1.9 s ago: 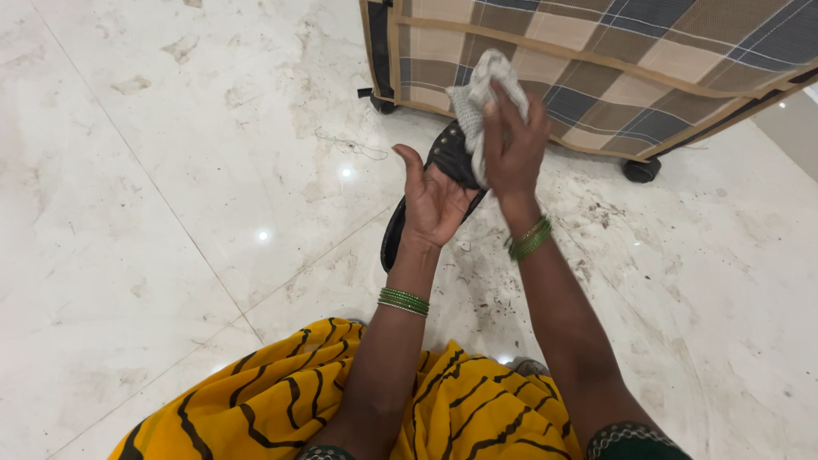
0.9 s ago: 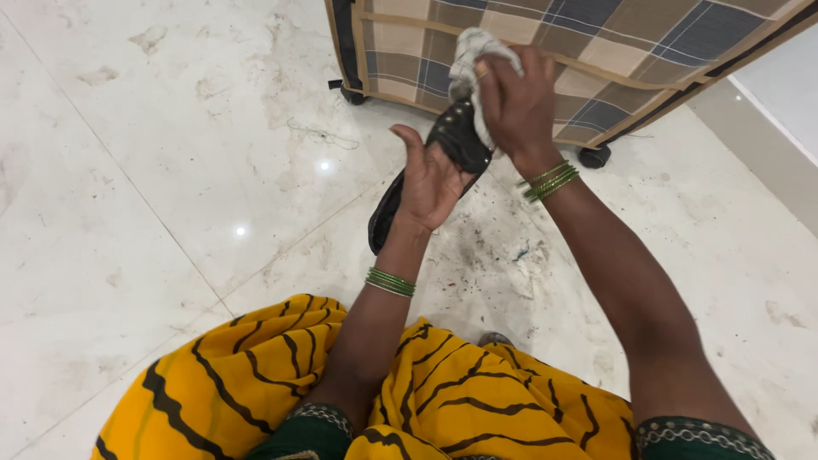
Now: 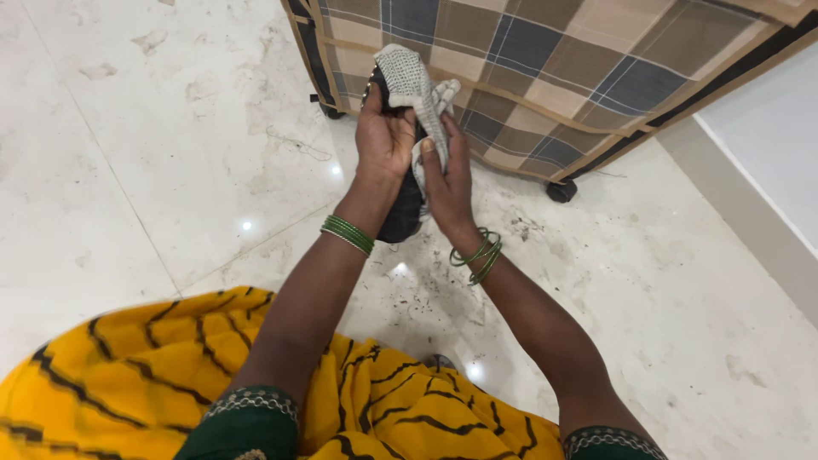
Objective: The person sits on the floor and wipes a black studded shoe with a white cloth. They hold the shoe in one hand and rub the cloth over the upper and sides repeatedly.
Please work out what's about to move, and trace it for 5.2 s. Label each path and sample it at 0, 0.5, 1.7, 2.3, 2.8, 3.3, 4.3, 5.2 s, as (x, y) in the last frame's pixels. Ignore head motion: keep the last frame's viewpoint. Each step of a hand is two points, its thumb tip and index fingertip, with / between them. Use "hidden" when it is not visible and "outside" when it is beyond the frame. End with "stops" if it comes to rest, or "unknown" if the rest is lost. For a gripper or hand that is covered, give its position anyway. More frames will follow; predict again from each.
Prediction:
black studded shoe: (404, 164) (390, 130) (365, 164) (376, 167) (391, 175) (365, 161) (379, 167) (349, 166)
white cloth: (419, 102) (432, 85) (393, 128) (365, 116) (376, 114) (374, 154) (375, 96) (353, 146)
left hand: (372, 85)/(393, 74) (423, 123)/(412, 121) (352, 131)/(359, 123) (368, 141)/(381, 126) (382, 146)/(397, 133) (351, 140)/(362, 129) (369, 143)/(381, 126) (299, 138)/(342, 129)
right hand: (428, 145)/(444, 115) (431, 128)/(441, 96) (400, 109)/(401, 91) (372, 104)/(367, 74) (375, 103)/(369, 64) (369, 167)/(366, 139) (374, 96)/(368, 73) (351, 170)/(351, 133)

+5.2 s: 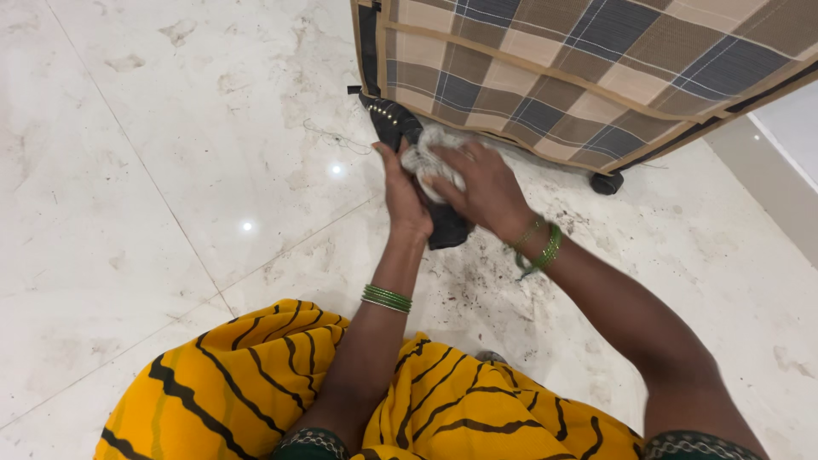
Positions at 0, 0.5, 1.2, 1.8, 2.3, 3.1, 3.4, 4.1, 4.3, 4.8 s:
black studded shoe: (419, 175) (459, 175) (461, 173) (424, 165) (442, 163) (416, 145) (462, 152) (446, 160) (425, 163) (426, 166)
white cloth: (435, 158) (457, 103) (457, 104) (484, 177) (491, 134) (469, 152) (486, 139) (472, 141) (459, 152) (458, 152)
left hand: (374, 148)/(410, 135) (420, 144)/(454, 137) (424, 143)/(453, 129) (400, 138)/(407, 129) (456, 147)/(462, 150) (449, 160)/(456, 144) (487, 181)/(499, 163) (470, 173)/(483, 158) (443, 168)/(449, 148) (464, 170)/(459, 139)
right hand: (432, 182)/(433, 144) (454, 104)/(459, 76) (452, 111)/(460, 83) (480, 200)/(480, 169) (484, 150)/(499, 106) (465, 182)/(462, 149) (469, 124)/(472, 102) (468, 141)/(463, 118) (463, 177)/(457, 151) (472, 170)/(468, 131)

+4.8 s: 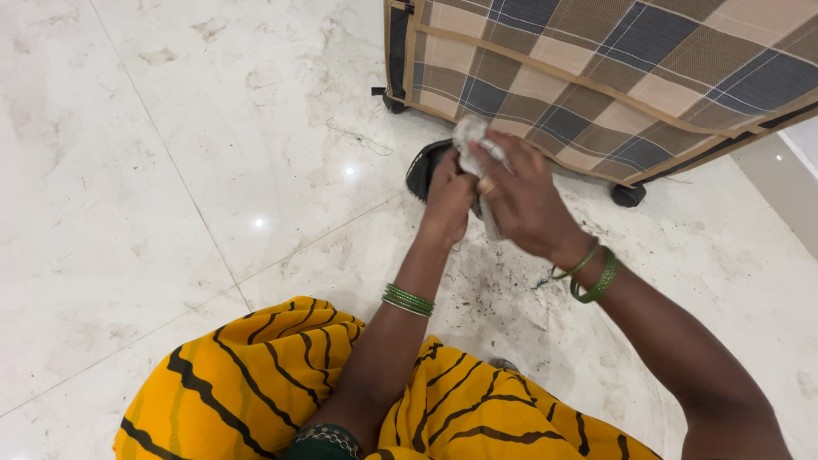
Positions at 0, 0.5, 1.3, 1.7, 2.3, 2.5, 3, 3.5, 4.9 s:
black studded shoe: (442, 169) (461, 152) (456, 155) (467, 151) (474, 153) (468, 153) (479, 160) (475, 158) (464, 163)
white cloth: (478, 156) (492, 165) (485, 178) (497, 180) (509, 179) (483, 187) (512, 194) (499, 204) (487, 175)
left hand: (480, 175)/(476, 144) (491, 187)/(504, 162) (487, 184)/(498, 156) (486, 190)/(501, 167) (496, 186)/(509, 162) (483, 179)/(495, 159) (495, 192)/(512, 176) (491, 183)/(506, 169) (467, 162)/(482, 154)
right hand: (491, 175)/(489, 135) (484, 176)/(487, 133) (485, 177)/(482, 147) (485, 151)/(484, 126) (501, 125)/(493, 133) (485, 172)/(487, 142) (502, 126)/(488, 134) (503, 149)/(500, 144) (478, 158)/(479, 134)

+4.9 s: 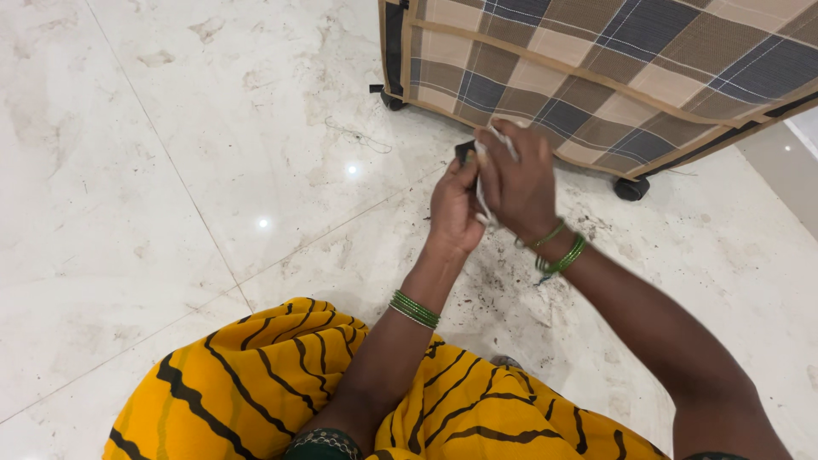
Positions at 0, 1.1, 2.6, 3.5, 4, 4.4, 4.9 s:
black studded shoe: (468, 161) (483, 165) (456, 182) (490, 172) (472, 156) (501, 179) (469, 173)
white cloth: (491, 172) (508, 206) (518, 201) (518, 192) (502, 222) (528, 145) (502, 193)
left hand: (471, 159)/(485, 151) (478, 155)/(511, 158) (481, 160)/(518, 161) (510, 153)/(509, 169) (482, 142)/(480, 119) (513, 178)/(516, 159) (463, 153)/(462, 148)
right hand: (481, 155)/(482, 131) (490, 146)/(496, 158) (502, 138)/(508, 151) (533, 132)/(515, 123) (510, 191)/(510, 185) (557, 95)/(548, 98) (486, 220)/(511, 168)

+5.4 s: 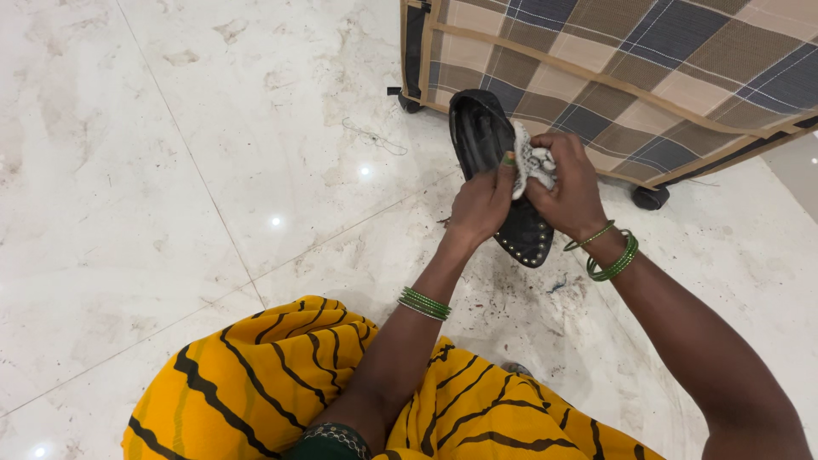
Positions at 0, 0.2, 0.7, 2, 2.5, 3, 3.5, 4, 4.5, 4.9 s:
black studded shoe: (498, 176) (503, 189) (494, 205) (507, 215) (505, 211) (493, 224) (513, 213) (486, 209) (492, 203) (503, 202)
white cloth: (532, 164) (531, 153) (506, 203) (539, 185) (548, 189) (516, 205) (573, 128) (511, 188) (507, 205) (550, 154)
left hand: (510, 158)/(512, 186) (528, 171)/(523, 193) (502, 168)/(520, 182) (505, 154)/(506, 208) (508, 158)/(527, 198) (495, 152)/(519, 194) (509, 156)/(515, 205) (491, 146)/(517, 181) (472, 145)/(518, 167) (488, 144)/(491, 200)
right hand: (532, 178)/(536, 144) (527, 172)/(530, 151) (519, 197)/(512, 192) (545, 157)/(546, 156) (540, 149)/(554, 137) (520, 175)/(519, 163) (661, 102)/(642, 90) (503, 190)/(513, 180) (511, 203)/(523, 196) (546, 147)/(561, 146)

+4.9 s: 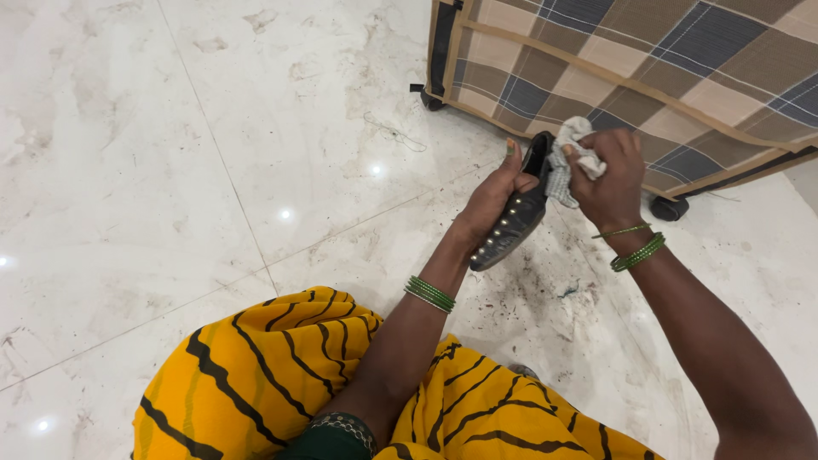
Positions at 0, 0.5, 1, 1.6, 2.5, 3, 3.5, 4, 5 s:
black studded shoe: (521, 204) (520, 209) (498, 182) (465, 193) (458, 159) (477, 140) (442, 187) (455, 198) (461, 201)
white cloth: (570, 158) (565, 168) (614, 108) (497, 132) (471, 154) (623, 109) (499, 117) (521, 122) (553, 125)
left hand: (510, 146)/(510, 202) (516, 142)/(518, 206) (499, 150)/(518, 152) (475, 152)/(507, 138) (428, 131)/(477, 131) (462, 119)/(496, 119) (444, 144)/(507, 158) (468, 166)/(510, 165) (494, 194)/(515, 181)
right hand: (567, 152)/(583, 152) (546, 168)/(572, 158) (705, 75)/(669, 93) (498, 135)/(509, 86) (468, 184)/(475, 132) (658, 86)/(700, 69) (509, 121)/(516, 105) (524, 128)/(550, 111) (551, 122)/(569, 103)

